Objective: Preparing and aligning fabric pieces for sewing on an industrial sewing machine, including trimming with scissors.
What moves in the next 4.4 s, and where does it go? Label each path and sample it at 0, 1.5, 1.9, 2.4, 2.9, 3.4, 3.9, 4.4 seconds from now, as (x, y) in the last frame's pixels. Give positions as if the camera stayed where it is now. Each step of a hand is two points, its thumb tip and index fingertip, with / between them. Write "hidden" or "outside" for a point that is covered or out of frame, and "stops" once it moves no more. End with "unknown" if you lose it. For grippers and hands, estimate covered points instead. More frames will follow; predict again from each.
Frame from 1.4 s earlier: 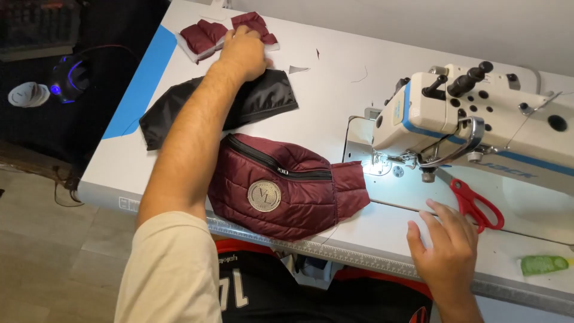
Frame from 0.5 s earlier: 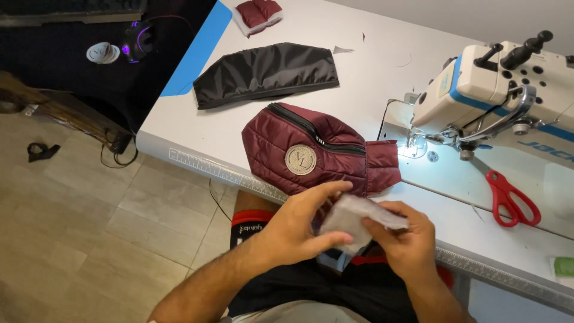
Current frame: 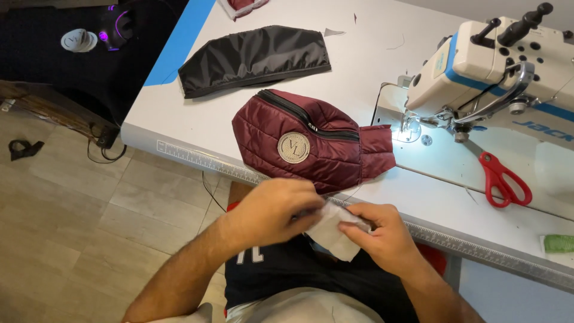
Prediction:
maroon quilted zipper pouch panel with round logo: (307, 142) (308, 263) (311, 227) (301, 236) (305, 217) (291, 235) (306, 235) (305, 237)
small maroon fabric piece with white padding: (337, 230) (369, 304) (337, 274) (349, 263) (310, 256) (322, 258) (330, 261) (333, 266)
left hand: (319, 215)/(319, 211) (301, 278)/(327, 287) (311, 254)/(328, 214) (305, 223)/(301, 214) (308, 238)/(313, 218) (308, 239)/(313, 243) (324, 257)/(317, 248) (335, 278)/(321, 254)
right hand: (339, 225)/(341, 226) (378, 303)/(379, 292) (337, 272)/(341, 260) (353, 255)/(361, 248) (321, 260)/(344, 240) (329, 252)/(348, 239) (331, 263)/(343, 221) (347, 257)/(350, 247)

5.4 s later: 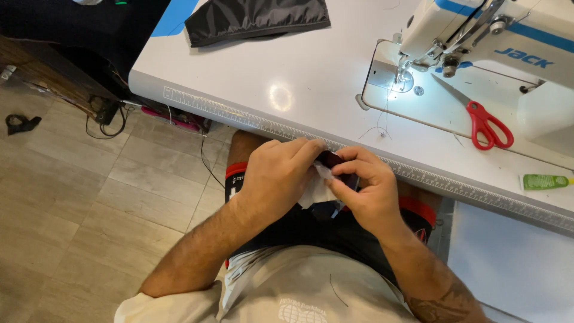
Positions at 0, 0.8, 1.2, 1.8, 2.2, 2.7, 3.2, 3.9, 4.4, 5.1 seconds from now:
maroon quilted zipper pouch panel with round logo: (328, 160) (307, 157) (312, 154) (310, 153) (311, 155) (312, 155) (313, 155) (314, 159) (278, 170) (281, 153)
small maroon fabric piece with white padding: (317, 187) (312, 179) (316, 175) (315, 174) (316, 175) (316, 175) (317, 176) (317, 180) (316, 178) (323, 136)
left hand: (312, 163)/(322, 146) (306, 178)/(304, 142) (305, 171)/(304, 146) (305, 170)/(302, 148) (305, 171)/(304, 151) (306, 170)/(305, 151) (307, 168)/(306, 150) (310, 170)/(309, 154) (313, 178)/(308, 145) (319, 111)/(316, 97)
right hand: (327, 179)/(335, 174) (328, 172)/(337, 169) (334, 169)/(341, 166) (336, 166)/(343, 166) (332, 163)/(341, 163) (335, 168)/(342, 163) (333, 170)/(346, 155) (323, 176)/(329, 155) (328, 169)/(337, 158) (338, 146)/(344, 141)

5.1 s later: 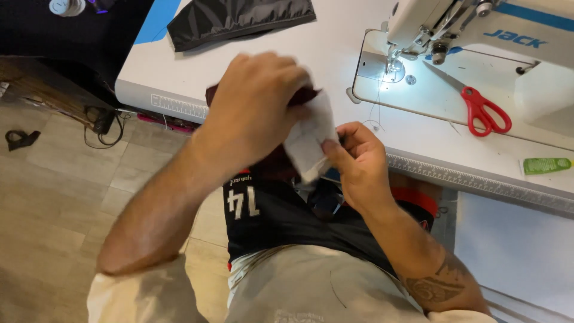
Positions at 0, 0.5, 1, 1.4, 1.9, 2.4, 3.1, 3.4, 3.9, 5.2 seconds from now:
maroon quilted zipper pouch panel with round logo: (269, 154) (290, 89) (292, 95) (300, 98) (300, 101) (305, 98) (304, 78) (310, 63) stops
small maroon fabric piece with white padding: (310, 135) (361, 82) (361, 117) (371, 119) (370, 120) (373, 111) (379, 100) (378, 92) (377, 90) (373, 98)
left hand: (304, 109)/(300, 94) (358, 70)/(361, 55) (361, 106)/(366, 87) (374, 100)/(376, 99) (381, 105)/(367, 91) (383, 72)/(370, 51) (375, 110)/(368, 104) (370, 98)/(364, 93) (370, 95)/(364, 91) (362, 104)/(369, 94)
right hand: (327, 143)/(333, 138) (366, 95)/(381, 95) (392, 107)/(395, 107) (377, 119)/(376, 108) (374, 129)/(370, 119) (377, 128)/(373, 118) (380, 117)/(374, 111) (405, 94)/(403, 95) (393, 102)/(386, 95) (387, 110)/(382, 91)

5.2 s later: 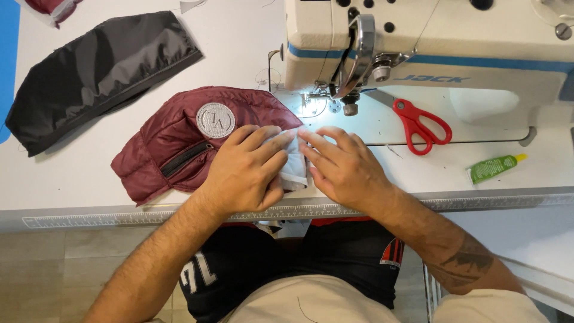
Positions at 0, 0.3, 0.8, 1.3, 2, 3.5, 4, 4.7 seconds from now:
maroon quilted zipper pouch panel with round logo: (199, 142) (201, 140) (202, 136) (203, 136) (201, 128) (203, 111) stops
small maroon fabric piece with white padding: (291, 160) (293, 157) (294, 156) (297, 157) (295, 145) (299, 132) (298, 130) (291, 120)
left hand: (278, 176)/(284, 158) (293, 177)/(293, 147) (291, 179)/(295, 147) (290, 179)/(294, 148) (297, 171)/(298, 131) (299, 148)/(302, 114) (293, 156)/(300, 138) (303, 140)/(291, 140)
right hand: (312, 165)/(300, 146) (312, 165)/(299, 140) (313, 165)/(301, 142) (315, 166)/(305, 141) (315, 159)/(301, 129) (320, 147)/(315, 119) (307, 181)/(305, 164) (298, 155)/(307, 127)

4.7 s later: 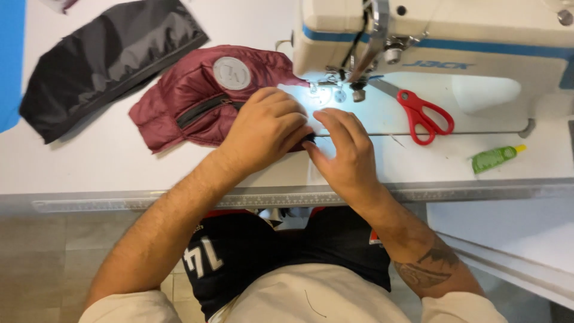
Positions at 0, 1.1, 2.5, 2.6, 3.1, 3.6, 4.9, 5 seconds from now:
left hand: (311, 126)/(300, 125) (304, 126)/(297, 124) (301, 125)/(301, 124) (301, 127)/(302, 125) (305, 128)/(305, 124) (290, 146)/(296, 139) (318, 124)/(324, 117) (318, 128)/(322, 122)
right hand: (306, 141)/(316, 113) (316, 152)/(313, 143) (321, 142)/(321, 138) (315, 139)/(320, 138) (317, 138)/(326, 140) (316, 136)/(331, 140) (320, 134)/(332, 140) (321, 139)/(332, 143)

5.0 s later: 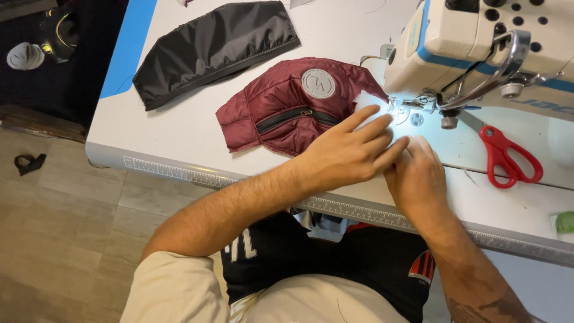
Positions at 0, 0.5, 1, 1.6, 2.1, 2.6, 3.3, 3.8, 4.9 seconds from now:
small maroon fabric piece with white padding: (375, 114) (373, 122) (373, 127) (370, 128) (369, 126) (370, 122) (372, 125) (370, 129) (377, 129)
left hand: (394, 146)/(400, 141) (384, 145)/(386, 146) (382, 159)/(383, 161) (373, 154)/(377, 149) (370, 156)/(376, 149) (358, 160)/(370, 156) (383, 151)/(371, 163) (380, 161)/(369, 169) (380, 161)/(372, 168)
right hand: (385, 158)/(396, 165) (384, 156)/(382, 156) (384, 156)/(383, 155) (382, 157)/(381, 155) (381, 155)/(382, 158) (383, 157)/(382, 157) (382, 155)/(384, 158) (383, 153)/(382, 154) (385, 167)/(383, 164)

